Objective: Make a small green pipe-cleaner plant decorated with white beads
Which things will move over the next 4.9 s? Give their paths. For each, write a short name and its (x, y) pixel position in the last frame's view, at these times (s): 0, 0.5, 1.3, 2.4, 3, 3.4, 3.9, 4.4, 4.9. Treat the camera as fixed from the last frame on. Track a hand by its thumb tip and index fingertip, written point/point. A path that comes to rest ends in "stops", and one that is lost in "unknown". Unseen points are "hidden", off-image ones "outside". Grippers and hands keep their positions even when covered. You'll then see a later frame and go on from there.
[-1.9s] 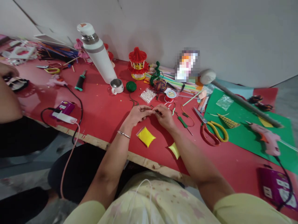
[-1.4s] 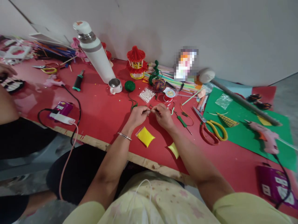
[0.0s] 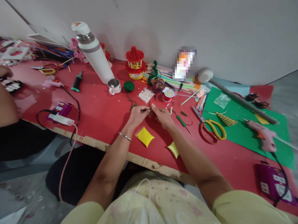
left hand: (151, 111)/(152, 112) (152, 113)/(154, 112) (151, 110)/(151, 112) (149, 106)/(148, 107) (152, 109)/(151, 111) (150, 108)/(150, 110) (150, 109)/(150, 110) (150, 107)/(148, 109) (151, 107)/(150, 111)
right hand: (153, 104)/(151, 114) (154, 105)/(153, 106) (152, 107)/(154, 103) (155, 105)/(157, 103) (153, 106)/(154, 106) (152, 109)/(154, 105) stops

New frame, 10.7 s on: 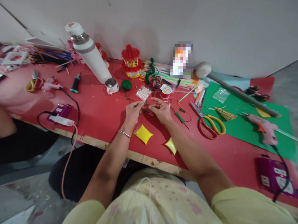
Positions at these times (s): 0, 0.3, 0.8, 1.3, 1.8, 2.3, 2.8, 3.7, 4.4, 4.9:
left hand: (145, 101)/(144, 105) (147, 102)/(146, 105) (147, 102)/(144, 107) (148, 103)/(145, 109) (151, 107)/(147, 111) (149, 109)/(148, 111) (149, 107)/(147, 110) (149, 106)/(148, 109) (145, 104)/(145, 106) (145, 107)/(146, 109)
right hand: (148, 106)/(150, 99) (145, 108)/(150, 103) (149, 107)/(148, 100) (148, 105)/(148, 108) (149, 105)/(150, 109) (149, 105)/(150, 111) (150, 105)/(150, 110) (151, 104)/(151, 109) (146, 109)/(148, 101) (144, 111)/(145, 103)

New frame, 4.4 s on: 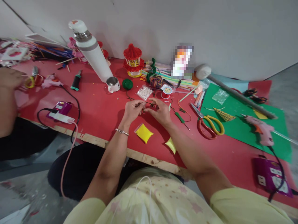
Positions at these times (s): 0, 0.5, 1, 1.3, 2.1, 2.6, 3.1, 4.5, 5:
left hand: (146, 104)/(146, 105) (146, 106)/(147, 108) (148, 106)/(148, 109) (150, 107)/(148, 112) (150, 108)/(150, 111) (148, 107)/(149, 109) (148, 107)/(148, 111) (147, 110)/(148, 112) (153, 113)/(151, 115)
right hand: (147, 108)/(149, 100) (145, 110)/(146, 103) (148, 106)/(148, 107) (150, 104)/(150, 107) (152, 101)/(151, 108) (147, 107)/(148, 103) (149, 105)/(149, 108) (154, 106)/(155, 108) (161, 99)/(162, 102)

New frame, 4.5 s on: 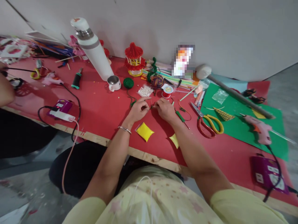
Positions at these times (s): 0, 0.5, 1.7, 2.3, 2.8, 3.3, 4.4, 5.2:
left hand: (148, 109)/(149, 111) (154, 112)/(152, 113) (149, 105)/(147, 106) (149, 103)/(146, 105) (149, 103)/(146, 104) (149, 104)/(146, 104) (151, 107)/(147, 103) (151, 105)/(146, 103)
right hand: (155, 105)/(155, 107) (163, 98)/(163, 101) (152, 107)/(149, 106) (151, 107)/(148, 104) (152, 105)/(148, 104) (151, 106)/(148, 105) (153, 106)/(150, 105) (156, 101)/(154, 102)

